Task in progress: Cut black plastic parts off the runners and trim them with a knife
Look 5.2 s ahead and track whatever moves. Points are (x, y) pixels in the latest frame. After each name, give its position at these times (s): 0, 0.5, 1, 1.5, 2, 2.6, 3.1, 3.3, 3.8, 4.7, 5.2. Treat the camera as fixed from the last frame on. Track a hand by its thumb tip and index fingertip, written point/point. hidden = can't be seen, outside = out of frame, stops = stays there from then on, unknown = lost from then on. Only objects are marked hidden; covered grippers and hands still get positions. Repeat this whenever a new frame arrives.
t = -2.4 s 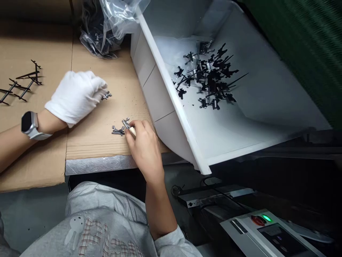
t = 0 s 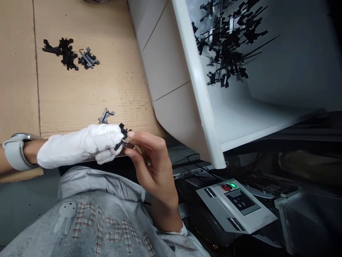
small craft knife with pale handle: (134, 147) (133, 149) (131, 150) (133, 148) (131, 152) (136, 149) (131, 152) (131, 153) (141, 156) (123, 146) (135, 140)
black forked plastic part: (122, 136) (124, 139) (124, 139) (123, 140) (123, 140) (125, 139) (126, 138) (126, 139) (125, 147) (117, 134) (117, 135)
left hand: (121, 144)/(110, 151) (111, 145)/(114, 154) unknown
right hand: (122, 151)/(121, 135) (121, 154)/(122, 139) (122, 156)/(122, 141) (121, 155)/(124, 141) (122, 157)/(125, 140) (126, 152)/(132, 131) (123, 158)/(129, 137) (122, 158)/(132, 135) (132, 158)/(133, 138) (118, 148)/(111, 134) (127, 144)/(121, 130)

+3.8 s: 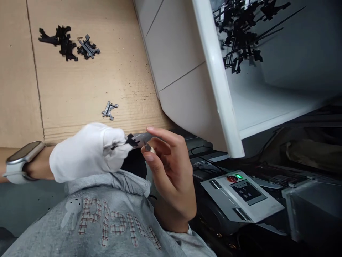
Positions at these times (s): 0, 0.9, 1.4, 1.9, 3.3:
small craft knife with pale handle: (150, 149) (129, 139) (141, 133) (128, 140) (136, 138)
black forked plastic part: (131, 141) (122, 128) stops
left hand: (120, 139)/(108, 152) (113, 126)/(97, 135) (105, 126)/(97, 137) (106, 127)/(97, 139) (107, 124)/(97, 137)
right hand: (139, 151)/(140, 130) (124, 142)/(115, 128) (133, 137)/(126, 123) (124, 142)/(116, 128) (131, 140)/(128, 126)

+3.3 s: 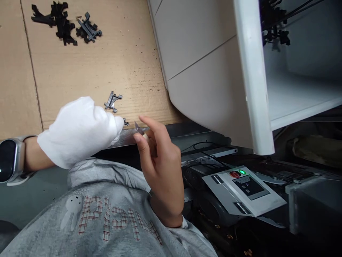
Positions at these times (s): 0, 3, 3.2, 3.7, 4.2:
small craft knife with pale handle: (141, 132) (135, 130) (122, 110) (148, 107) (167, 123)
black forked plastic part: (126, 123) (63, 15) (61, 10) hidden hidden
black forked plastic part: (112, 101) (112, 101) (110, 102) (116, 109) (120, 122)
left hand: (110, 117)/(99, 131) outside/(39, 11) (42, 16)/(51, 31) (129, 96)/(100, 113) (130, 124)/(106, 131)
right hand: (135, 134)/(132, 119) (128, 131)/(128, 121) (113, 116)/(112, 101) (117, 121)/(114, 104) (121, 114)/(124, 103)

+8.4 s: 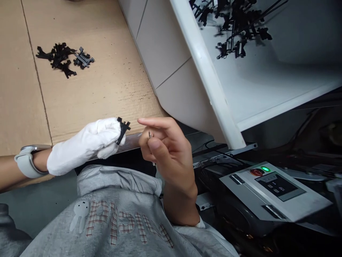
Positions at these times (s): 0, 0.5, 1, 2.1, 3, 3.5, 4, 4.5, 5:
small craft knife with pale handle: (151, 139) (134, 143) (134, 144) (135, 135) (126, 135) (127, 137) (138, 131) (127, 136) (137, 140)
left hand: (127, 129)/(105, 149) (128, 139)/(113, 146) (127, 138)/(109, 148) (124, 127)/(101, 140) (109, 120)/(98, 136) (116, 125)/(98, 137) (117, 125)/(96, 142) (114, 124)/(96, 142) (113, 127)/(100, 144)
right hand: (137, 141)/(135, 123) (110, 149)/(121, 128) (113, 143)/(122, 129) (130, 141)/(131, 125) (123, 138)/(117, 128) (122, 141)/(116, 126) (130, 136)/(126, 121) (123, 141)/(115, 128) (118, 139)/(122, 128)

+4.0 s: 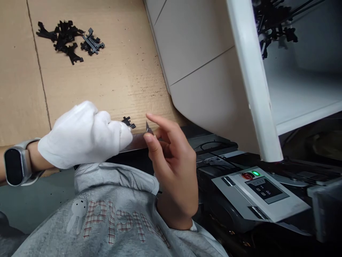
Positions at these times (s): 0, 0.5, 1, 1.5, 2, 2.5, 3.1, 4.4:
small craft knife with pale handle: (149, 131) (137, 135) (148, 141) (154, 144) (137, 147) (133, 148) stops
black forked plastic part: (128, 124) (128, 123) (129, 126) (138, 133) (133, 122) (134, 124) stops
left hand: (127, 122)/(102, 140) (123, 120)/(102, 140) (121, 124)/(106, 142) (127, 121)/(117, 125) (126, 120)/(99, 130) (122, 120)/(92, 135) (120, 120)/(93, 136) (118, 122)/(92, 136)
right hand: (139, 135)/(136, 118) (131, 141)/(124, 125) (127, 138)/(131, 126) (136, 130)/(141, 146) (130, 149)/(128, 138) (124, 156)/(123, 139) (127, 151)/(122, 136) (127, 154)/(126, 136)

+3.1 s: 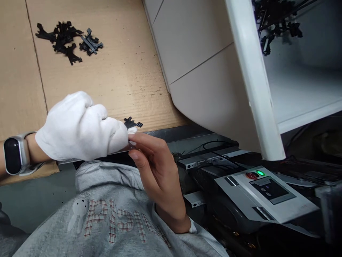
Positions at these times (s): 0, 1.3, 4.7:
small craft knife with pale handle: (131, 146) (133, 146) (157, 146)
left hand: (119, 120)/(93, 136) (118, 122)/(92, 136) (92, 137)/(110, 137)
right hand: (126, 151)/(121, 136) (126, 154)/(124, 136) (156, 99)/(140, 107)

